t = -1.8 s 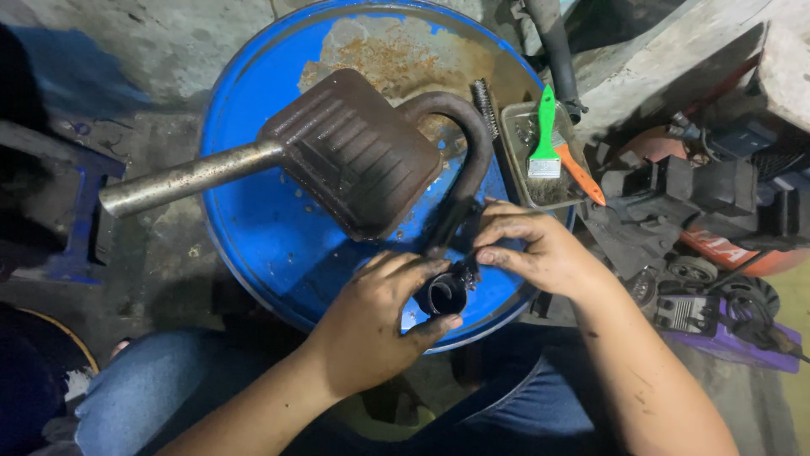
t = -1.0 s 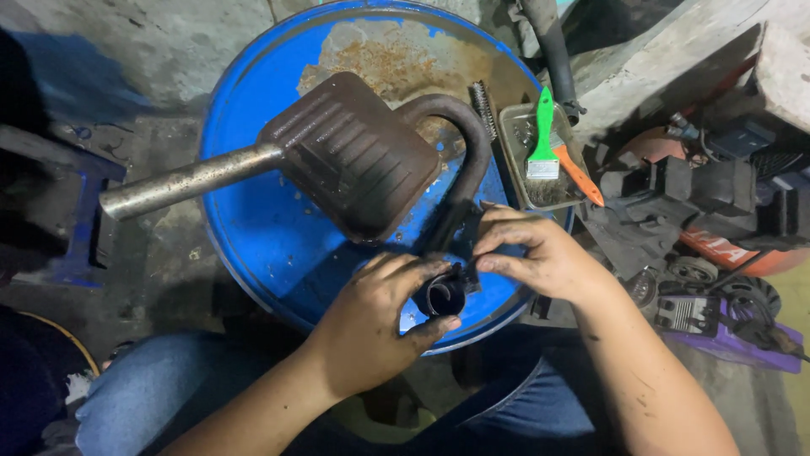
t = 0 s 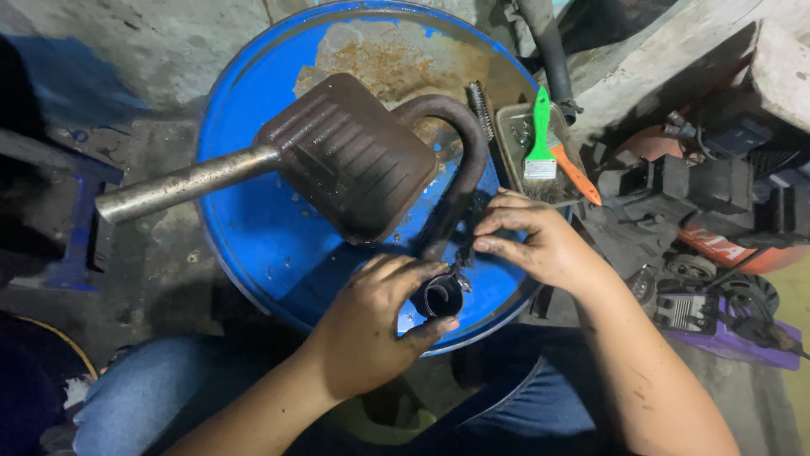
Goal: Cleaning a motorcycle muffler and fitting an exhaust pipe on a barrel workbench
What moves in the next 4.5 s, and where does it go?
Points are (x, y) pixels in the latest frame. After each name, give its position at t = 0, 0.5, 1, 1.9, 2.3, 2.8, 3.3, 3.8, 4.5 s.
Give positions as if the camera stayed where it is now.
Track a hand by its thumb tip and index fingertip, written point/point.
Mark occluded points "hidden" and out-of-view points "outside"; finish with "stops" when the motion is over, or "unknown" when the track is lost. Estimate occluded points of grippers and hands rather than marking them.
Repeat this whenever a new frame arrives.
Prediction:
small dark hand tool: (468, 239) (472, 240) (474, 249) (468, 257) (466, 257) (470, 255) (468, 248) (468, 240) (518, 187)
right hand: (478, 248)/(477, 241) (480, 247)/(481, 243) (483, 258)/(483, 254) (477, 266)/(477, 259) (474, 263)/(475, 259) (477, 260)/(478, 258) (475, 252)/(477, 251) (476, 246)/(481, 246) (531, 180)/(522, 166)

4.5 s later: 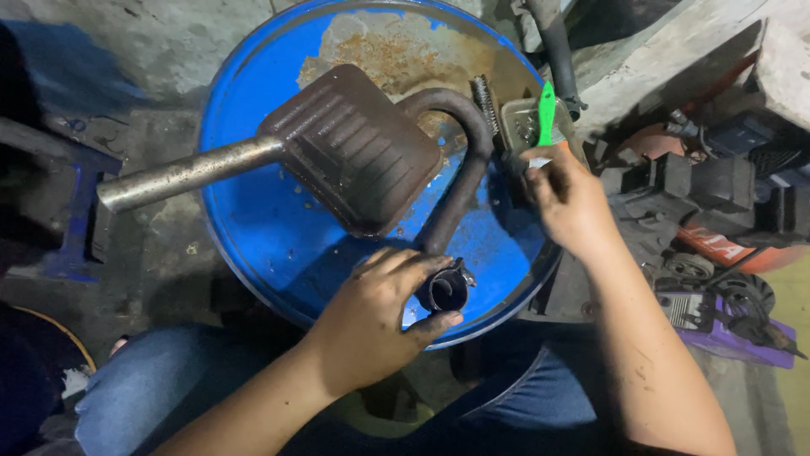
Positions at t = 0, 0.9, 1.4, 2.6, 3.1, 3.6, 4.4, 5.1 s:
small dark hand tool: (523, 181) (512, 182) (505, 183) (468, 241) (470, 238) (469, 238) (468, 247) (466, 250)
right hand: (536, 175)/(527, 160) (532, 180)/(529, 169) (530, 182)/(519, 176) (463, 214)/(496, 236) (464, 205)/(497, 229) (462, 204)/(492, 228) (448, 218)/(479, 239) (448, 219)/(483, 238)

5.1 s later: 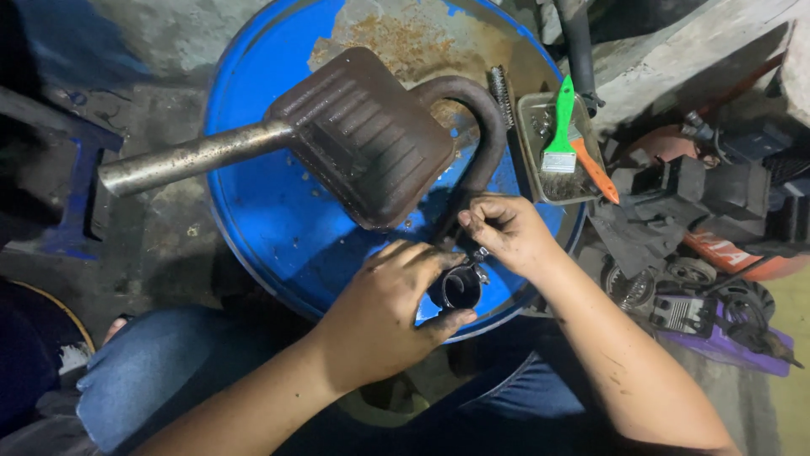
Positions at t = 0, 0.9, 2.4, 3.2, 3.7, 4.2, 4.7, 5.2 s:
rusty brown muffler with curved exhaust pipe: (370, 141) (371, 141) (385, 145) (401, 151) (385, 144) (379, 142) stops
left hand: (474, 316)/(466, 263) (475, 318)/(463, 263) (469, 318)/(467, 250) (464, 318)/(471, 262) (463, 319)/(470, 268) (500, 315)/(473, 263) (519, 291)/(528, 253) (515, 311)/(514, 251)
right hand: (460, 215)/(495, 236) (455, 216)/(489, 231) (565, 184)/(562, 169) (478, 283)/(466, 269) (474, 275)/(460, 252) (469, 279)/(448, 262) (484, 283)/(483, 285) (482, 282)/(481, 287)

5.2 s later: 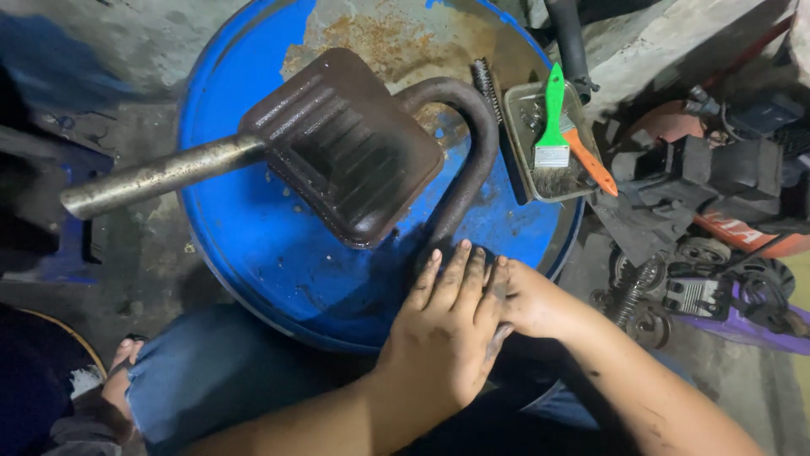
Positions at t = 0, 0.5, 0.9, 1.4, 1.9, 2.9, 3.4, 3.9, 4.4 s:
rusty brown muffler with curved exhaust pipe: (354, 148) (358, 148) (360, 144) (367, 144) (367, 147) (386, 139) (384, 137) (373, 143) (360, 145)
left hand: (508, 328)/(504, 263) (494, 322)/(490, 270) (483, 328)/(489, 280) (478, 334)/(504, 273) (475, 338)/(500, 290) (425, 338)/(452, 315) (405, 339)/(394, 312) (400, 350)/(400, 316) (387, 354)/(396, 322)
right hand: (478, 289)/(477, 294) (469, 296)/(469, 304) (466, 299)/(468, 307) (461, 305)/(462, 319) (463, 307)/(477, 333) (451, 310)/(426, 293) (499, 296)/(458, 252) (563, 197)/(565, 172) (551, 192)/(545, 171)

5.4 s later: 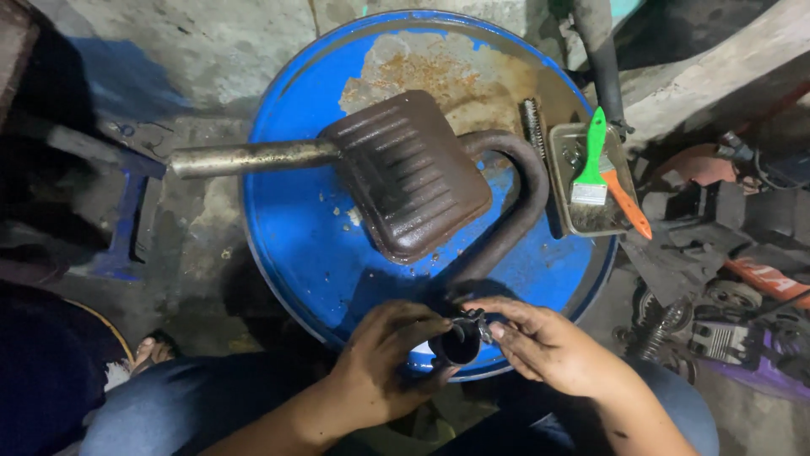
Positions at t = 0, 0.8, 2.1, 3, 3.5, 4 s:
right hand: (493, 330)/(464, 311) (496, 334)/(472, 327) (489, 332)/(460, 319) (485, 334)/(459, 313) (479, 327)/(452, 307) (485, 337)/(459, 320)

